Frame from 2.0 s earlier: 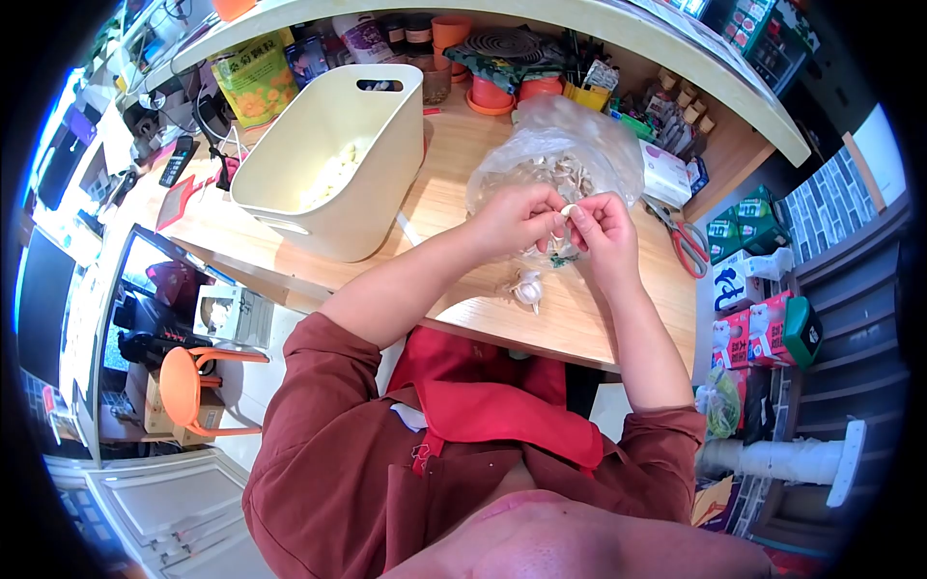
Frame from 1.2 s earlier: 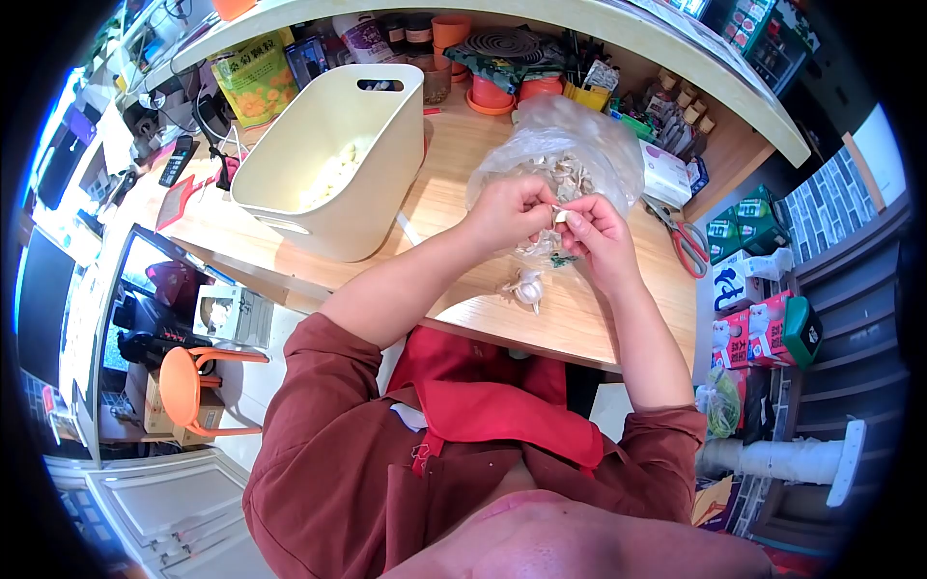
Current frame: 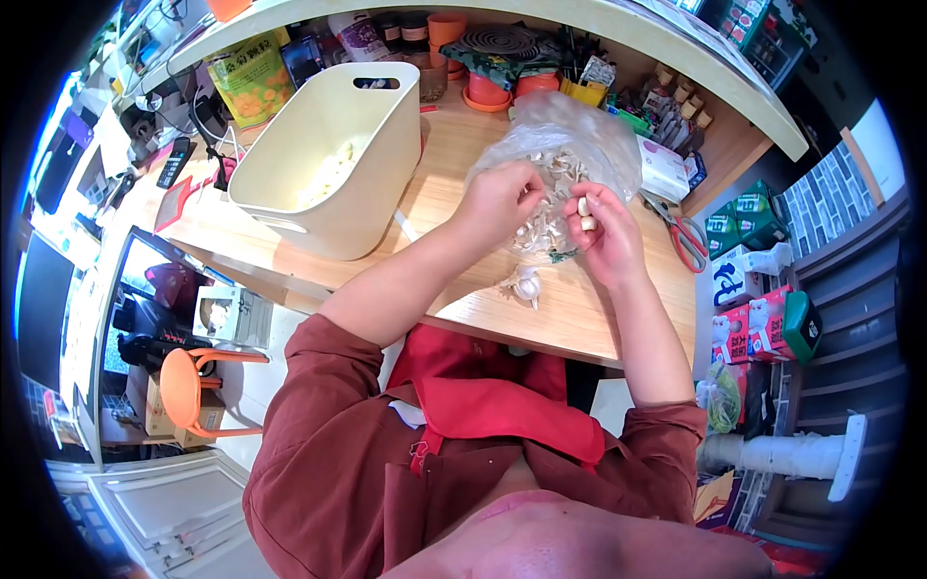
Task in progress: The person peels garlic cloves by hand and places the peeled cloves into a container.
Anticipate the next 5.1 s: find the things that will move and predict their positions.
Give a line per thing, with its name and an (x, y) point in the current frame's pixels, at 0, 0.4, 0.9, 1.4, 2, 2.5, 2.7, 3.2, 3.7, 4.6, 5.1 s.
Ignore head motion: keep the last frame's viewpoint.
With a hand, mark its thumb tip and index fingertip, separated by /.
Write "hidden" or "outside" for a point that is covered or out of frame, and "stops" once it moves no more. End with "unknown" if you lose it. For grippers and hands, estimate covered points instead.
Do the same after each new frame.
partial garlic bulb: (526, 285) (526, 285) (527, 280) (542, 274) (538, 202) (539, 202) (540, 206) (548, 203) (547, 211) stops
pale garlic clove: (584, 207) (587, 227) (580, 211) (586, 222) (597, 221) hidden hidden hidden hidden hidden hidden
left hand: (540, 192)/(537, 185) (547, 222)/(551, 213) (515, 292)/(534, 271) (528, 285)/(555, 268) (545, 227)/(557, 199) (551, 223)/(547, 191) (555, 227)/(547, 195) (561, 230)/(562, 195) (557, 238)/(548, 196) (562, 213)/(557, 200) (560, 211)/(554, 205)
right hand: (589, 201)/(576, 188) (591, 214)/(583, 206) (589, 217)/(574, 199) (591, 212)/(582, 201) (601, 203)/(592, 202) (577, 211)/(568, 210) (550, 219)/(556, 217) (558, 212)/(570, 212) (557, 218)/(548, 228) stops

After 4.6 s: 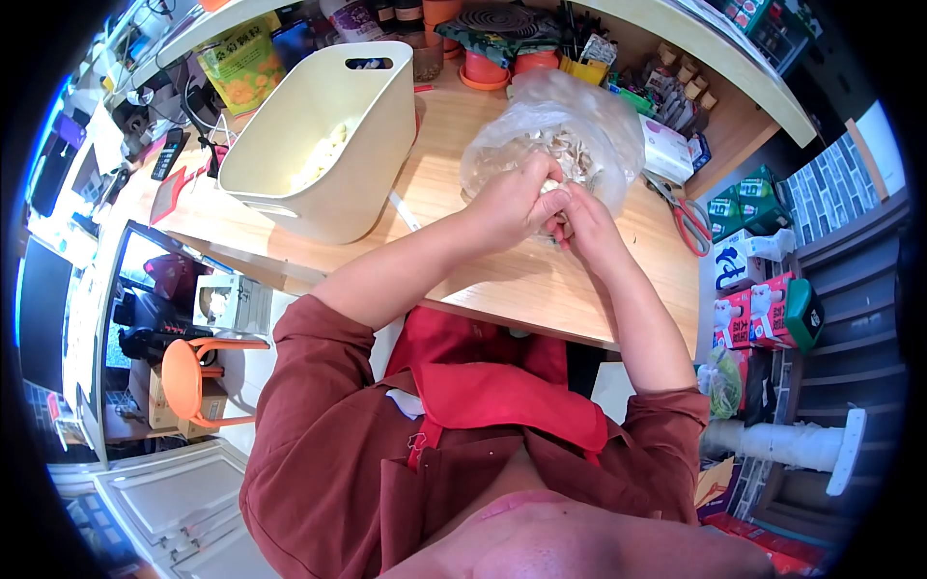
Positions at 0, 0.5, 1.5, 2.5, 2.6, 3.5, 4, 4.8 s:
partial garlic bulb: (550, 190) (552, 191) hidden (537, 249) (536, 252) (506, 239) stops
garlic clove: hidden hidden hidden (585, 172) (581, 175) (561, 186) (562, 181) (566, 193)
left hand: (563, 193)/(557, 179) (560, 191)/(554, 185) (567, 196)/(556, 181) (545, 265)/(548, 253) (546, 266)/(551, 252) (558, 192)/(560, 183) (552, 187)/(561, 176) (560, 202)/(563, 195)
right hand: (563, 190)/(553, 207) (561, 195)/(551, 213) (564, 198)/(548, 206) (601, 172)/(576, 181) (598, 172)/(575, 184) (573, 178)/(548, 191) (562, 188)/(557, 207) (564, 202)/(570, 217)

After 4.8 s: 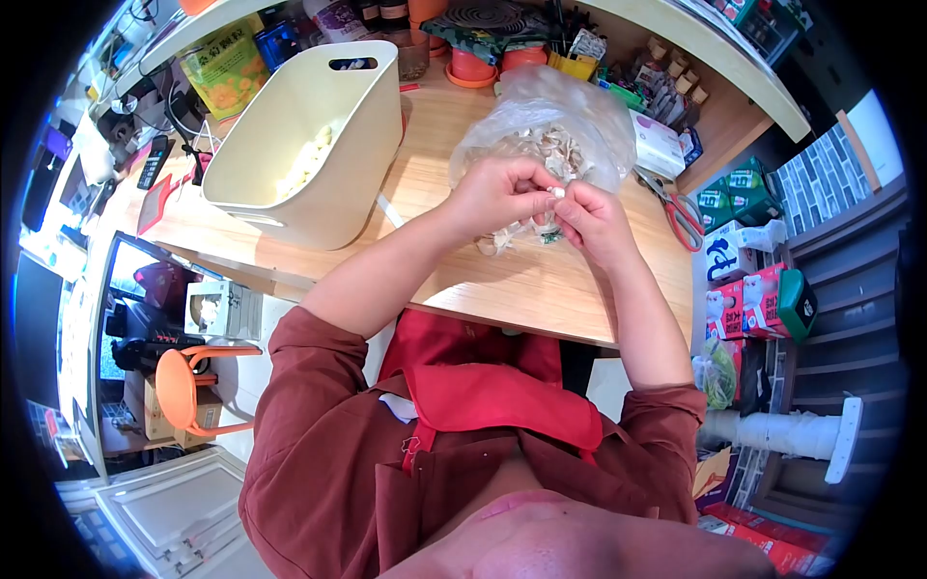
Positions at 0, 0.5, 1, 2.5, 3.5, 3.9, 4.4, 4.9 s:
left hand: (552, 202)/(554, 195) (552, 193)/(550, 186) (540, 183)/(546, 176) (523, 162)/(528, 164) (554, 209)/(548, 210) (554, 206)/(550, 208) (546, 180)/(543, 192) (554, 189)/(552, 196)
right hand: (556, 202)/(562, 217) (551, 204)/(548, 209) (546, 212)/(569, 220) (566, 184)/(556, 184) (573, 194)/(570, 194) (578, 193)/(575, 195) (579, 186)/(566, 180) (574, 187)/(570, 182)

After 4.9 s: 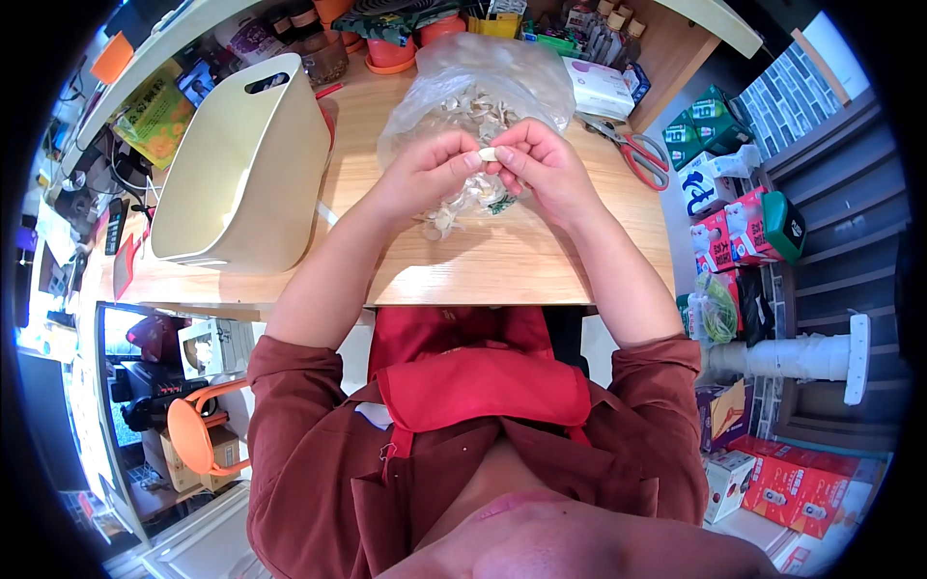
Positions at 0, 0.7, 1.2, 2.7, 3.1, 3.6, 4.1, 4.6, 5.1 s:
garlic clove: (488, 153) (492, 173) (490, 144) (524, 169) (517, 175) hidden hidden hidden hidden
small garlic clove: hidden hidden hidden (443, 135) (462, 136) (484, 149) (486, 151) (482, 158) (476, 162)
left hand: (481, 157)/(482, 165) (483, 189)/(482, 187) (475, 156)/(476, 150) (449, 146)/(462, 129) (464, 151)/(477, 125) (473, 167)/(481, 134) (475, 157)/(474, 151) (474, 158)/(474, 156) (472, 164)/(474, 165)
right hand: (502, 150)/(498, 146) (509, 160)/(504, 162) (507, 142)/(505, 137) (514, 144)/(507, 141) (502, 145)/(494, 147) (478, 156)/(484, 153) (485, 159)/(488, 145) (487, 166)/(486, 153) (484, 171)/(490, 163)

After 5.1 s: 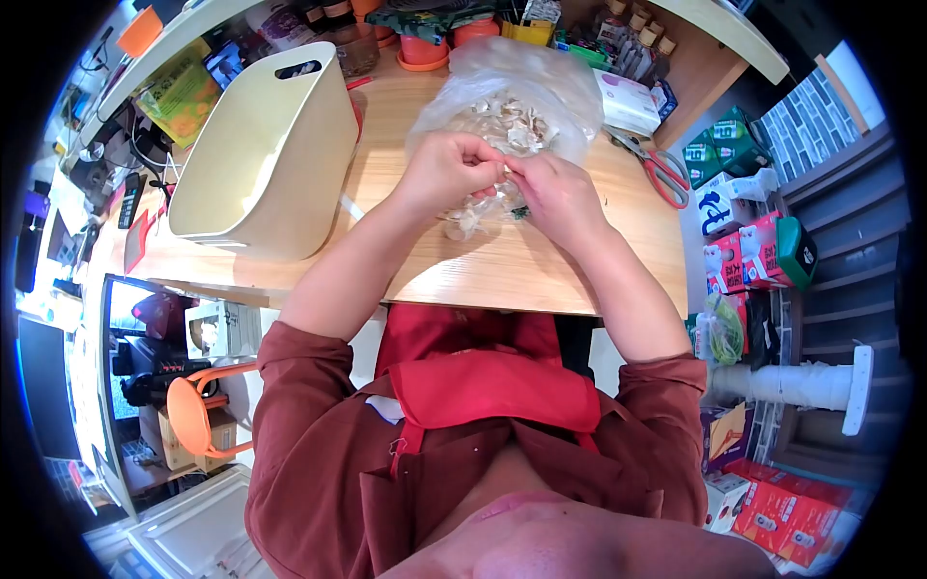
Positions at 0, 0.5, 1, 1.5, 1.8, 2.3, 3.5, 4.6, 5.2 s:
small garlic clove: (505, 166) (513, 158) (521, 151) (508, 162) (506, 167) (507, 165) (512, 157) (514, 174) (512, 178)
left hand: (502, 168)/(503, 169) (500, 156)/(505, 159) (491, 148)/(490, 148) (503, 161)/(502, 157) (500, 163)/(498, 160) (501, 160)/(499, 160) (510, 167)/(505, 156) (511, 185)/(507, 187) (508, 191)/(507, 189)
right hand: (513, 176)/(519, 168) (515, 166)/(514, 153) (522, 161)/(516, 141) (510, 170)/(516, 161) (510, 173)/(515, 162) unknown

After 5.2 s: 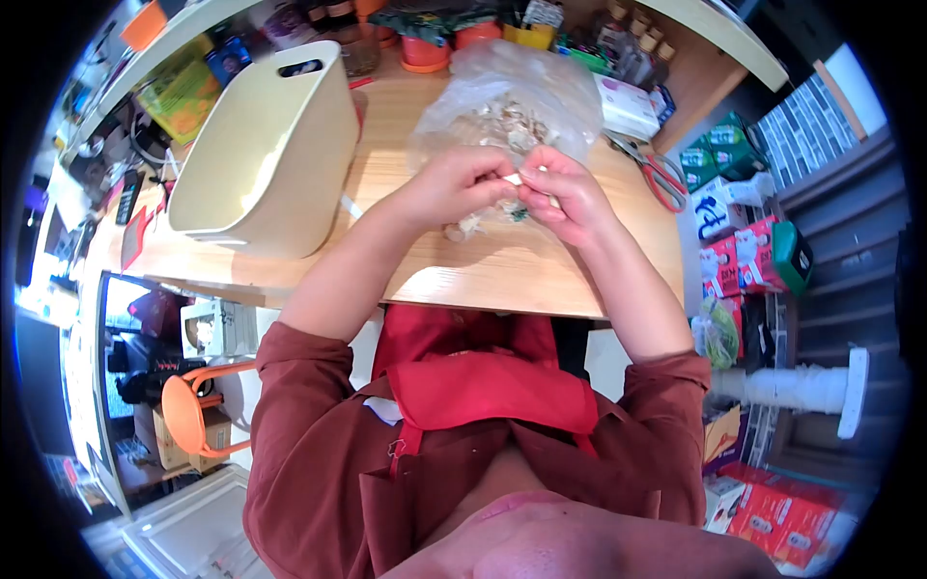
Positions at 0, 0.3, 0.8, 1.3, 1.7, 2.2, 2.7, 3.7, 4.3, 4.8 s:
small garlic clove: (513, 179) (513, 170) (511, 164) (511, 159) (508, 161) (514, 157) (524, 159) (515, 173) stops
left hand: (508, 193)/(508, 191) (509, 182)/(508, 181) (502, 166)/(501, 162) (496, 158)/(495, 157) (496, 156)/(495, 154) (496, 157)/(495, 156) (489, 153)/(485, 150) (502, 176)/(503, 166) (502, 180)/(502, 172) (503, 179)/(502, 174)
right hand: (529, 170)/(532, 172) (533, 165)/(533, 165) (520, 164)/(527, 166) (530, 159)/(521, 154) (524, 164)/(513, 156) (514, 166)/(513, 159) (537, 158)/(526, 156) (522, 165)/(524, 169) stops

